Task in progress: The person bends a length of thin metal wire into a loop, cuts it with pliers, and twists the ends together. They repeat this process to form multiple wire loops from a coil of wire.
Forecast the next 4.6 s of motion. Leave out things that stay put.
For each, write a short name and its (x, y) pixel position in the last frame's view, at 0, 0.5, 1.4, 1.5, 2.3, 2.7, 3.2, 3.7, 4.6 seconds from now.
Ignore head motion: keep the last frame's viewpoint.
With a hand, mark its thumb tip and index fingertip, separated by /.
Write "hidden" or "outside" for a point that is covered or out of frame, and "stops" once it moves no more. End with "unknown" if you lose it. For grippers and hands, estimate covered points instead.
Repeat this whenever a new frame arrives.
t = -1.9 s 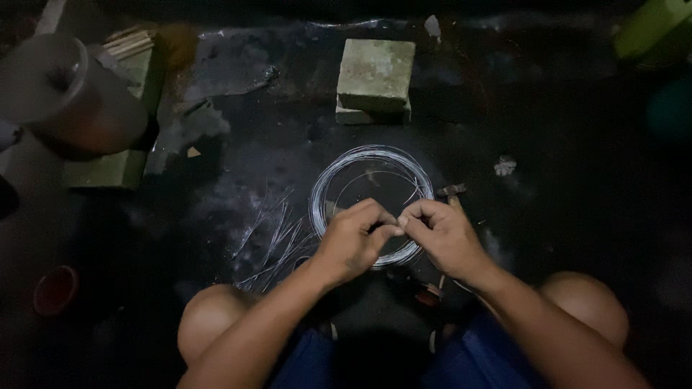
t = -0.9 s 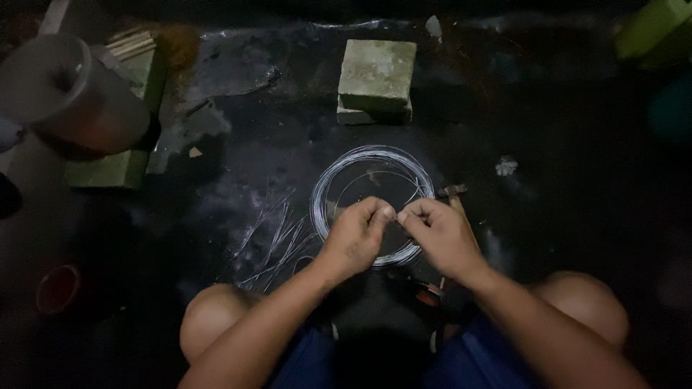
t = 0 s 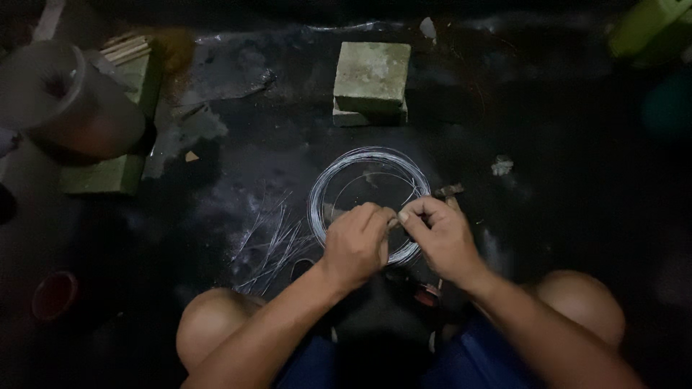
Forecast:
thin wire piece with looped end: (395, 218) (393, 221) (398, 208) (397, 209) (368, 220) (323, 176) (284, 155) (282, 150) (319, 167)
left hand: (390, 221)/(392, 214) (395, 221)/(393, 223) (398, 211)/(407, 208) (398, 214)/(406, 210) (359, 170)/(363, 178) (303, 136)/(305, 135) (233, 118)/(239, 113) (229, 109)/(233, 108) (292, 111)/(291, 110)
right hand: (402, 215)/(399, 220) (401, 218)/(398, 221) (428, 184)/(418, 193) (421, 188)/(414, 195) (379, 232)/(372, 237) (395, 214)/(384, 218) (424, 262)/(426, 260) (398, 282)/(410, 271) (353, 219)/(349, 227)

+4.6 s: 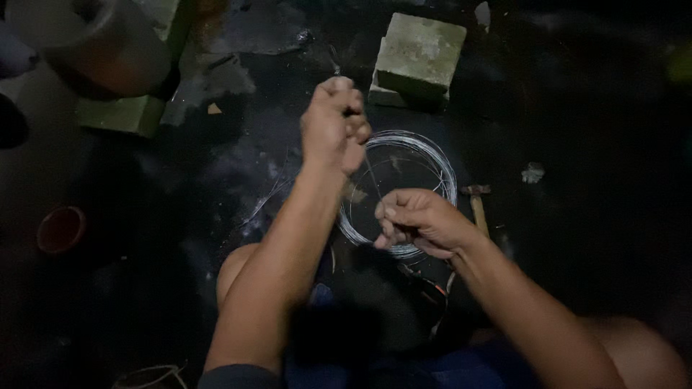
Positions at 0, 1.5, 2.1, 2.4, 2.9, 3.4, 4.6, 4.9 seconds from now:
thin wire piece with looped end: (363, 149) (316, 87) (290, 46) (312, 58) (321, 59) (321, 60) (325, 50) (317, 51)
black and orange pliers: (426, 284) (415, 280) (370, 235) (390, 202) (395, 200) (396, 205) (403, 193) (398, 193)
left hand: (347, 83)/(345, 82) (352, 118)/(367, 125) (322, 76)/(340, 85) (337, 86)/(354, 96) (347, 93)/(362, 102) (347, 95)/(363, 105) (352, 102)/(370, 109) (356, 94)/(371, 104)
right hand: (388, 209)/(382, 216) (412, 297)/(423, 277) (368, 262)/(364, 242) (391, 234)/(375, 209) (395, 233)/(379, 203) (397, 235)/(382, 208) (406, 223)/(404, 171) (398, 223)/(394, 178)

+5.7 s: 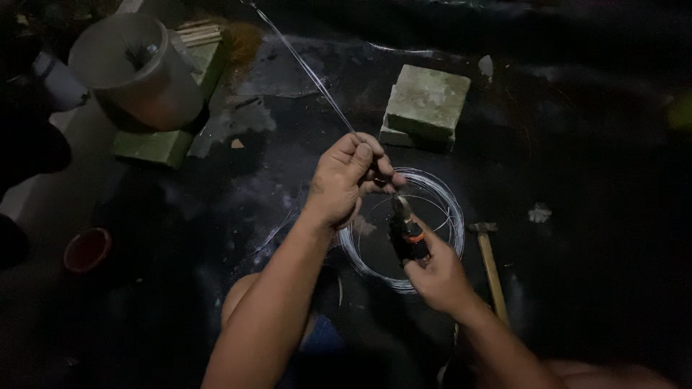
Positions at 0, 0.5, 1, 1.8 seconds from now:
thin wire piece with looped end: (331, 102) (332, 103) (340, 104) (358, 102)
left hand: (365, 141)/(380, 151) (368, 142)/(382, 151) (373, 147)/(385, 157) (382, 159)/(395, 155)
right hand: (408, 263)/(406, 213) (407, 261)/(399, 223) (408, 266)/(399, 252) (407, 265)/(414, 256)

